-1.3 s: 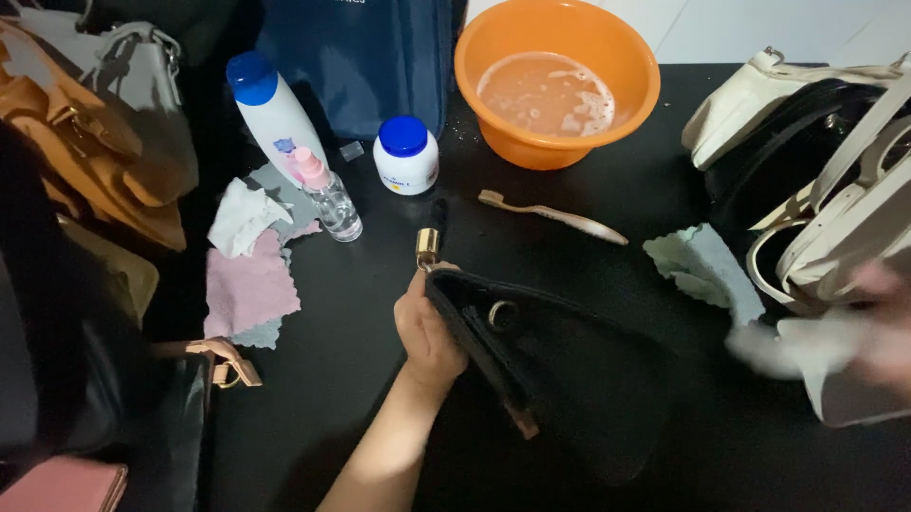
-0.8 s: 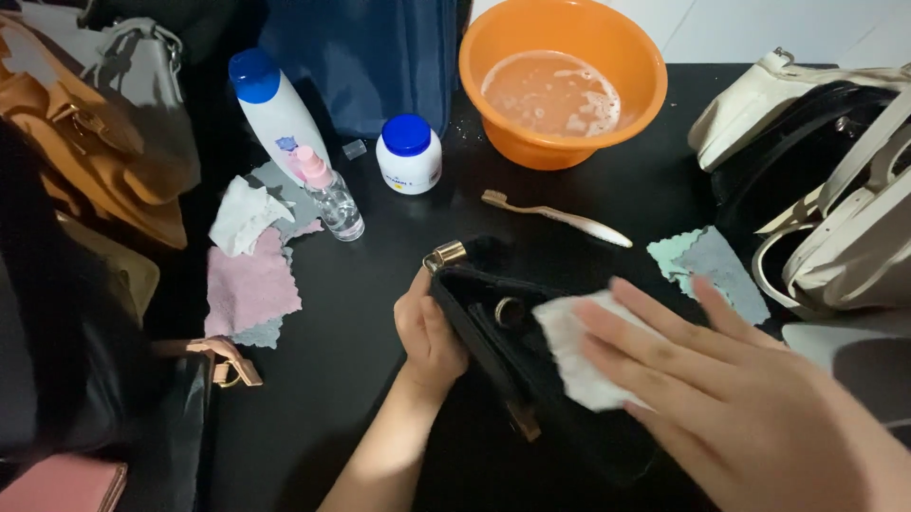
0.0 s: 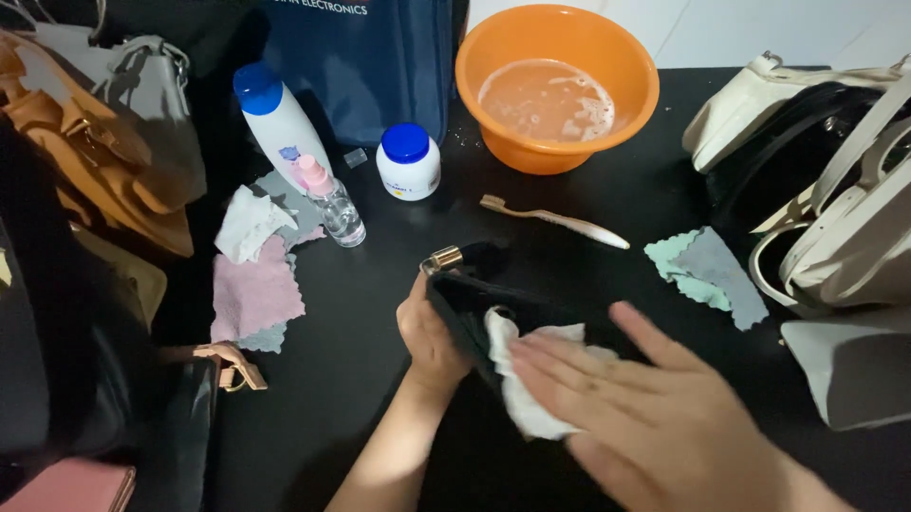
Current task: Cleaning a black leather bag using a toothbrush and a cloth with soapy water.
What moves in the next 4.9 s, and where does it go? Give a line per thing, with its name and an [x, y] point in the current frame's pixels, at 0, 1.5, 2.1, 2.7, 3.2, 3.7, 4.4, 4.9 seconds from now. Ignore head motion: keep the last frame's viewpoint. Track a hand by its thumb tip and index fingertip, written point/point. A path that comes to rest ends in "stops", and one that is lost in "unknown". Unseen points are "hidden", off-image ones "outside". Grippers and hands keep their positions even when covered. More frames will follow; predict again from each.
black leather handbag with gold hardware: [491, 334] [491, 307] [508, 316] [506, 325] [512, 337] [478, 292] [532, 323] [528, 316]
white wipe: [534, 377] [623, 331] [633, 306] [567, 307] [557, 390] [499, 360] [601, 257] [696, 340]
left hand: [425, 305]/[462, 283] [373, 261]/[425, 257] [384, 273]/[427, 267] [400, 283]/[437, 277] [407, 291]/[446, 262] [402, 287]/[443, 251] [403, 277]/[446, 246] [403, 272]/[444, 254]
right hand: [579, 435]/[521, 376] [633, 341]/[641, 296] [619, 333]/[617, 326] [613, 322]/[562, 289] [601, 437]/[515, 380] [573, 396]/[491, 324] [660, 287]/[607, 254] [767, 359]/[713, 338]

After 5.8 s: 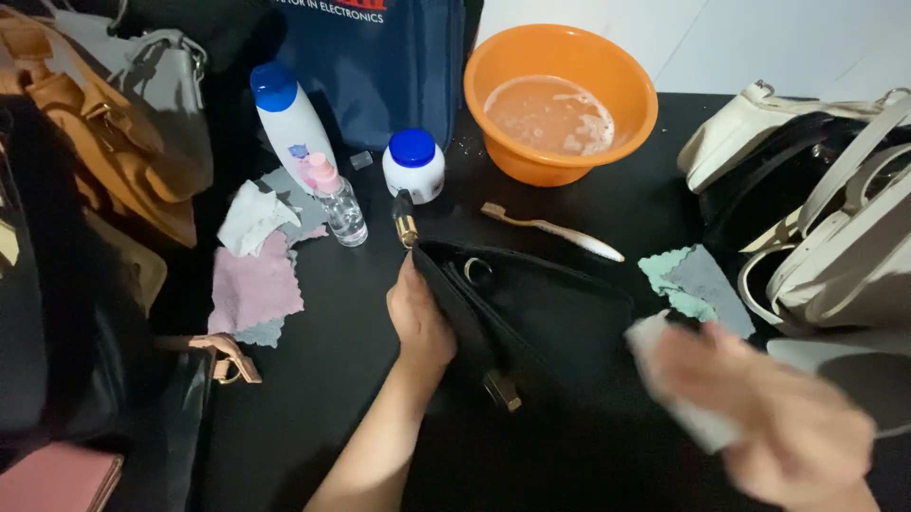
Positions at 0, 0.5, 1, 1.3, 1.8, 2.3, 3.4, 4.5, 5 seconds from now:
black leather handbag with gold hardware: [534, 320] [517, 329] [528, 328] [516, 326] [515, 326] [519, 327] [514, 331] [524, 332] [525, 334]
white wipe: [680, 381] [583, 382] [687, 124] [649, 117] [634, 121] hidden [647, 128] stops
grey and green cloth: [695, 287] [695, 287] [695, 287] [695, 287] [695, 287] [695, 287] [754, 317] [654, 325] [659, 325]
left hand: [410, 273]/[447, 272] [436, 275]/[441, 272] [411, 273]/[448, 275] [404, 271]/[444, 283] [406, 270]/[442, 292] [407, 272]/[446, 282] [395, 272]/[442, 271] stops
right hand: [723, 402]/[676, 363] [622, 463]/[560, 410] [709, 104]/[700, 105] [675, 110]/[689, 97] [652, 110]/[641, 124] [639, 107]/[656, 86] [712, 286]/[733, 321] [647, 318]/[633, 305] [641, 328]/[641, 309]

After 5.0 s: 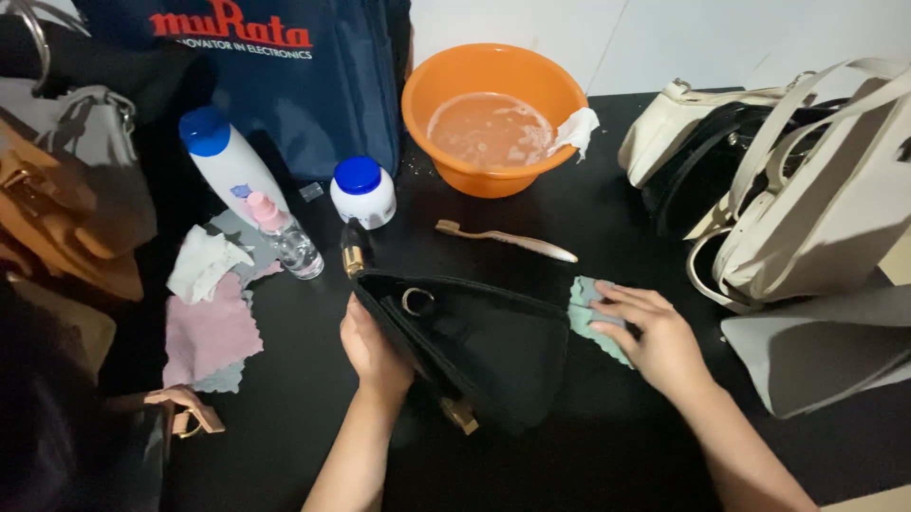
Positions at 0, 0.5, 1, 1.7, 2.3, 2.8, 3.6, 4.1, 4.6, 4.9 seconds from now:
black leather handbag with gold hardware: [477, 344] [472, 345] [477, 349] [439, 352] [415, 342] [476, 340] [457, 427] [446, 341] [423, 373] [430, 364]
grey and green cloth: [598, 319] [627, 326] [663, 383] [473, 384] [468, 351] [538, 293] [377, 339] [484, 395] [464, 351] [449, 349]
left hand: [344, 304]/[391, 292] [348, 307]/[393, 310] [347, 311]/[393, 296] [348, 312]/[395, 308] [357, 308]/[400, 312] [360, 303]/[405, 298] [375, 300]/[389, 283] [363, 301]/[396, 315] [355, 304]/[401, 303] [356, 305]/[398, 312]
right hand: [591, 323]/[590, 305] [645, 310]/[633, 304] [658, 311]/[683, 327] outside/[453, 319] [535, 429]/[560, 417] [605, 312]/[603, 270] [412, 482]/[405, 344] [554, 357]/[577, 373] outside/[472, 364] [474, 448]/[442, 363]

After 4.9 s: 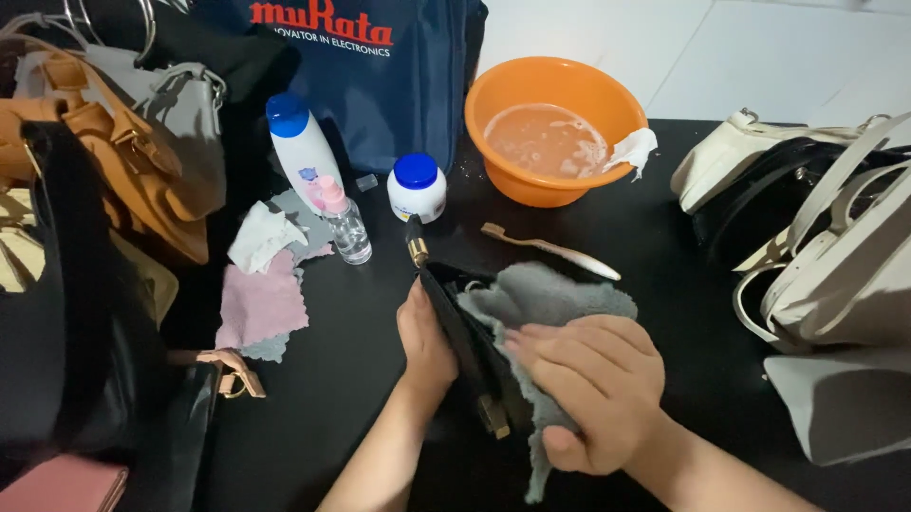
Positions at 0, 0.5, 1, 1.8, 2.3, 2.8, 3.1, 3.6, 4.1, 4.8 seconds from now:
black leather handbag with gold hardware: [481, 356] [514, 357] [496, 353] [528, 353] [513, 378] [533, 364] [491, 371] [503, 348] [547, 352] [496, 341]
grey and green cloth: [548, 327] [591, 352] [543, 393] [601, 371] [560, 389] [631, 412] [516, 310] [578, 379] [778, 252] [572, 386]
left hand: [419, 289]/[453, 302] [427, 290]/[457, 293] [446, 290]/[452, 306] [451, 293]/[456, 286] [423, 292]/[459, 307] [425, 298]/[462, 303] [431, 299]/[465, 290] [431, 314]/[460, 302] [432, 293]/[468, 303] [439, 299]/[462, 319]
right hand: [552, 427]/[510, 350] [724, 385]/[637, 385] [545, 407]/[505, 290] [638, 363]/[627, 354] [554, 489]/[497, 323] [691, 359]/[628, 417] [541, 387]/[516, 297] [549, 484]/[518, 423] [905, 235]/[800, 216] [549, 476]/[562, 430]

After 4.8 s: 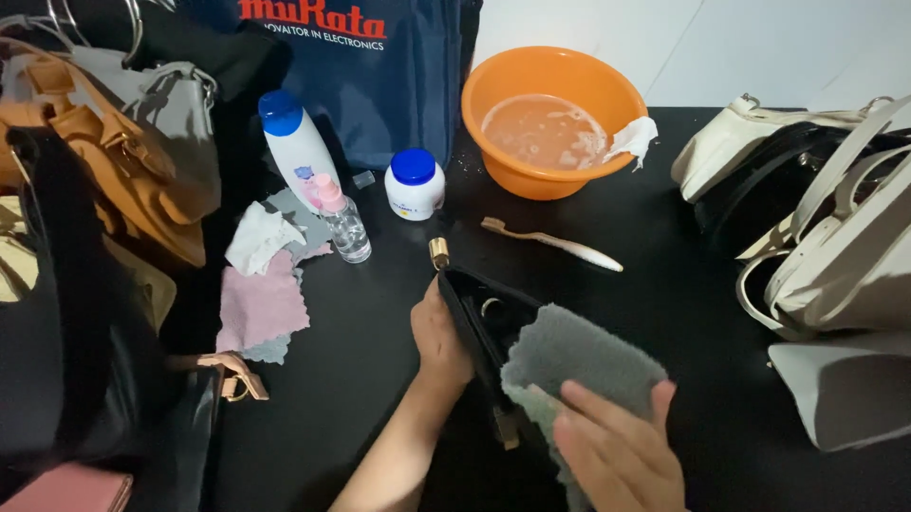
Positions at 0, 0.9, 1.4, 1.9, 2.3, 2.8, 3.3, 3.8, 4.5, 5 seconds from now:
black leather handbag with gold hardware: [498, 334] [502, 334] [545, 348] [550, 335] [564, 329] [551, 348] [502, 342] [516, 365] [561, 372] [568, 358]
grey and green cloth: [576, 377] [556, 377] [791, 259] [662, 393] [660, 412] [655, 417] [543, 331] [581, 347] [690, 428] [667, 369]
left hand: [439, 293]/[463, 312] [438, 295]/[475, 294] [438, 294]/[478, 286] [457, 308]/[432, 270] [609, 423]/[603, 370] [578, 440]/[580, 427] [634, 490]/[621, 457] [467, 306]/[477, 288] [456, 324]/[457, 323] [367, 253]/[322, 239]
right hand: [555, 468]/[568, 422] [569, 468]/[554, 352] [885, 271]/[833, 272] [633, 370]/[623, 357] [616, 396]/[611, 376] [618, 404]/[609, 388] [582, 369]/[513, 338] [555, 455]/[541, 388] [635, 475]/[650, 448] [598, 450]/[595, 407]

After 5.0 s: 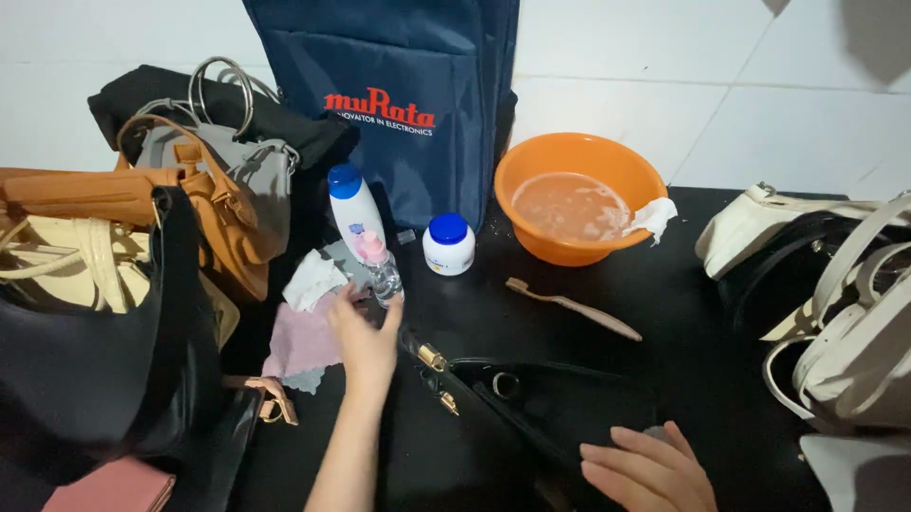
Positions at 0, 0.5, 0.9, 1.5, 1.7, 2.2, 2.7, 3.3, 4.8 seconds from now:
black leather handbag with gold hardware: [562, 412] [559, 409] [560, 412] [577, 413] [583, 436] [577, 423] [523, 434] [519, 436] [595, 438]
grey and green cloth: [655, 434] [646, 438] [650, 439] [653, 450] [654, 454] [657, 461] [596, 376] [566, 410] outside
clear spray bottle with pink top: [382, 273] [398, 238] [405, 235] stops
left hand: [395, 299]/[361, 284] [411, 255]/[389, 248] [342, 276]/[343, 262] [518, 382]/[535, 343] [542, 441]/[552, 424] [533, 416]/[534, 417] [503, 413]/[491, 394] [476, 375]/[505, 342] [495, 381]/[504, 362]
right hand: [585, 509]/[583, 463] [575, 507]/[573, 470] [579, 509]/[578, 472] [664, 436]/[650, 359] [642, 448]/[630, 453] [675, 416]/[629, 411] [529, 495]/[513, 376] [576, 426]/[547, 356] [682, 503]/[667, 430]

